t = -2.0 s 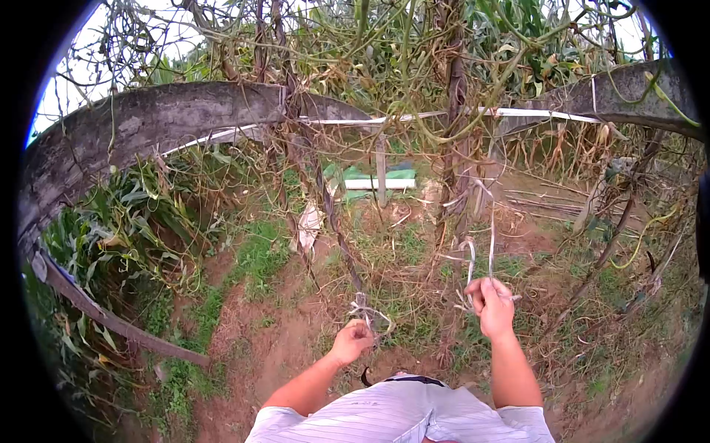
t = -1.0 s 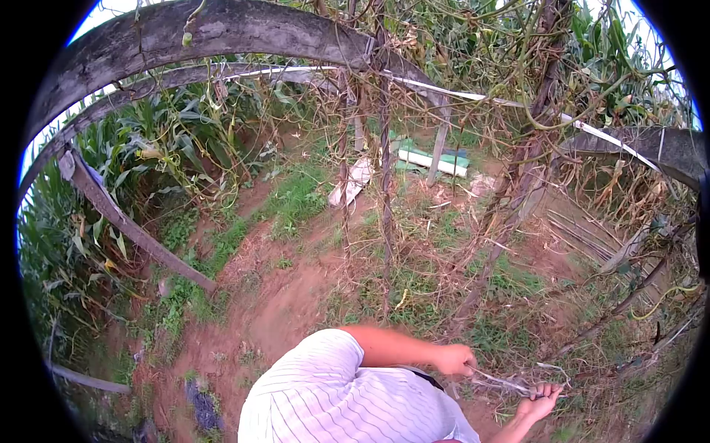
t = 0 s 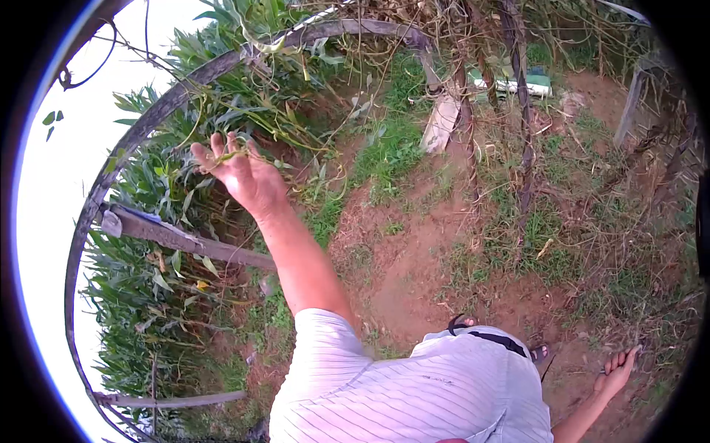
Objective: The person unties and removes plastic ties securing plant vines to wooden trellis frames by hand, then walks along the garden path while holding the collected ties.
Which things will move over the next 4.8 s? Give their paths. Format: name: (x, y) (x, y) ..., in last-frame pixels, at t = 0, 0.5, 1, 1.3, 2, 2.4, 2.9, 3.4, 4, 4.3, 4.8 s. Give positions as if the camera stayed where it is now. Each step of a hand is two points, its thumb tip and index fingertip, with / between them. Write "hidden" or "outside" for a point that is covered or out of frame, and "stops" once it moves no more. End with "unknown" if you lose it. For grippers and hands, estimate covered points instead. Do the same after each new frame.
bundle of white plastic ties: (632, 354) (522, 329) (450, 358) (341, 275) (292, 81) (412, 66) (436, 77) (442, 82) (437, 86) (430, 81) (447, 85)
single white plastic tie: hidden hidden hidden hidden (363, 1) (363, 1) (448, 2) (461, 6) outside outside (464, 1)
green bean vine: (238, 157) (470, 80) (554, 176) (535, 185) (436, 165) hidden hidden hidden hidden hidden hidden
left hand: (234, 158)/(195, 148) (472, 109)/(466, 93) (549, 202)/(546, 175) (535, 208)/(541, 180) (401, 178)/(429, 167) (319, 44)/(335, 39) outside outside (388, 11)/(386, 15) outside/(381, 1) (434, 10)/(439, 16)
right hand: (636, 350)/(628, 353) (546, 338)/(541, 346) (437, 393)/(456, 383) (339, 334)/(335, 259) (292, 37)/(298, 28) (414, 3)/outside (450, 42)/(452, 23) (460, 46)/(456, 30) (460, 44)/(452, 31) (448, 41)/(443, 29) (469, 43)/(463, 32)

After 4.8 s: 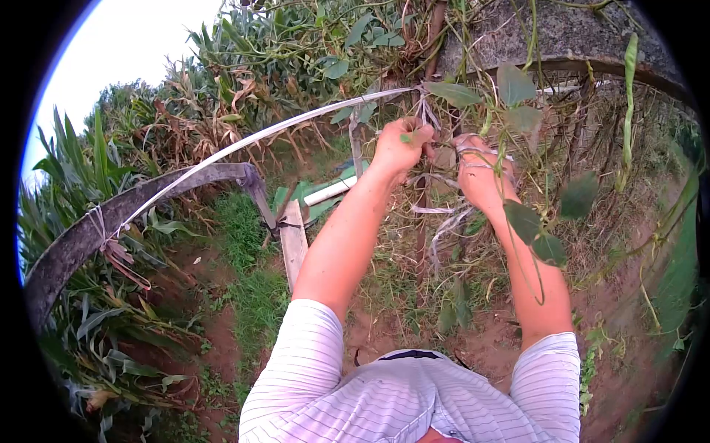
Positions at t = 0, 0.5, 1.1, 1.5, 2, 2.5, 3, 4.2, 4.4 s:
bundle of white plastic ties: (453, 210) (452, 209) (451, 214) (454, 211) (454, 207) (454, 208) (454, 207) (446, 186) (443, 188)
single white plastic tie: (426, 111) (413, 109) (419, 135) (424, 129) (425, 116) (426, 121) (418, 119) (424, 114) (417, 112)
left hand: (429, 127)/(430, 134) (401, 135)/(395, 150) (406, 309)/(406, 301) (426, 104)/(419, 104) (418, 85)/(412, 91) (408, 92)/(405, 94) (409, 99)/(405, 102) (410, 98)/(406, 106) (407, 116)/(409, 132)
right hand: (468, 159)/(459, 149) (467, 156)/(456, 148) (470, 158)/(461, 150) (468, 157)/(459, 146) (464, 161)/(453, 147) (465, 157)/(455, 144) (463, 152)/(456, 141) (449, 152)/(450, 136) (454, 161)/(459, 151)

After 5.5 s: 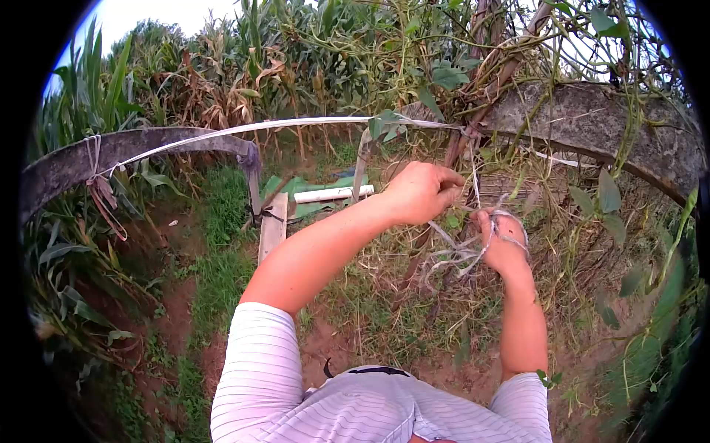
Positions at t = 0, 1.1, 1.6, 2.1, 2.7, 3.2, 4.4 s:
bundle of white plastic ties: (470, 248) (451, 217) (450, 221) (452, 228) (456, 215) (458, 217) (453, 229)
single white plastic tie: (474, 172) (464, 135) (469, 142) (476, 145) (436, 129) (460, 138) hidden
left hand: (458, 197)/(461, 190) (458, 130)/(459, 124) (465, 137)/(461, 130) (476, 156)/(461, 149) (463, 142)/(459, 147) (478, 166)/(471, 164) (420, 356)/(456, 344)
right hand: (481, 214)/(475, 220) (461, 178)/(460, 164) (470, 178)/(467, 172) (475, 164)/(474, 164) (471, 139)/(467, 148) (474, 149)/(469, 161) (476, 178)/(468, 178)

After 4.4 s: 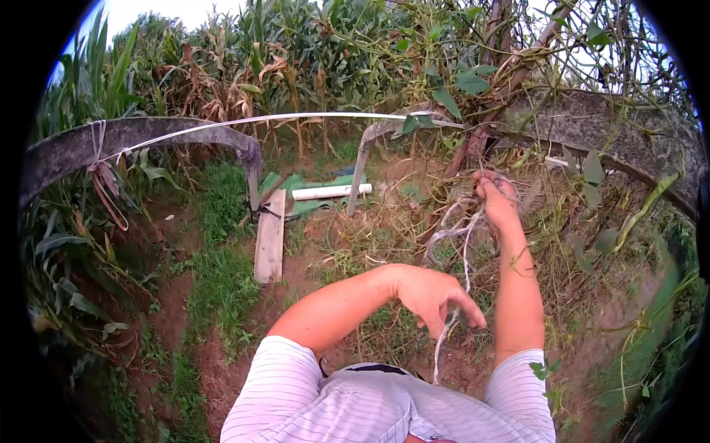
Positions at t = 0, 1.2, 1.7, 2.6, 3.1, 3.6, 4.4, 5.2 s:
bundle of white plastic ties: (460, 225) outside outside outside (561, 434) (588, 406) (600, 384) (625, 376)
left hand: (434, 344)/(466, 333) (411, 319)/(416, 314) (328, 372)/(333, 376) (501, 360)/(498, 361) (575, 324)/(575, 323) (568, 324)/(568, 324) (619, 303)/(617, 304) (619, 302)/(618, 303)
right hand: (483, 176)/(475, 176) outside outside outside (566, 437)/(566, 434) (591, 409)/(591, 406) (607, 393)/(606, 390) (627, 375)/(625, 377)

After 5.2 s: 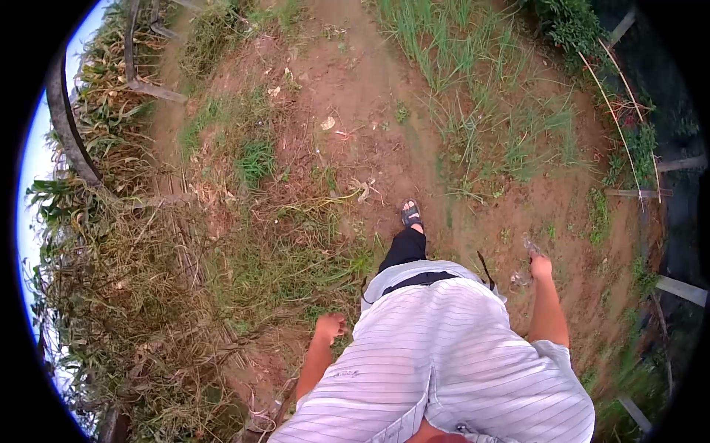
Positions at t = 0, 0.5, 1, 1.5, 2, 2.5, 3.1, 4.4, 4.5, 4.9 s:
bundle of white plastic ties: (527, 261) (488, 172) outside outside outside outside outside hidden hidden hidden
left hand: (339, 310)/(341, 310) (256, 39)/(258, 40) (243, 83)/(245, 84) outside outside outside outside outside outside outside
right hand: (532, 252)/(530, 258) (491, 154)/(493, 162) outside outside outside outside outside outside outside outside

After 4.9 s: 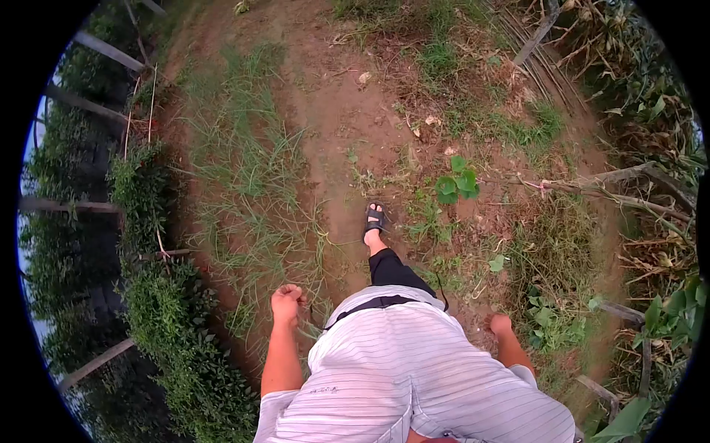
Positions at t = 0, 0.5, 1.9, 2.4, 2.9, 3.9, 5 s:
left hand: (299, 288)/(298, 288) (251, 217)/(250, 217) (245, 21)/(245, 20) outside outside outside outside
right hand: (483, 323)/(482, 323) (435, 135)/(434, 137) outside outside outside outside outside

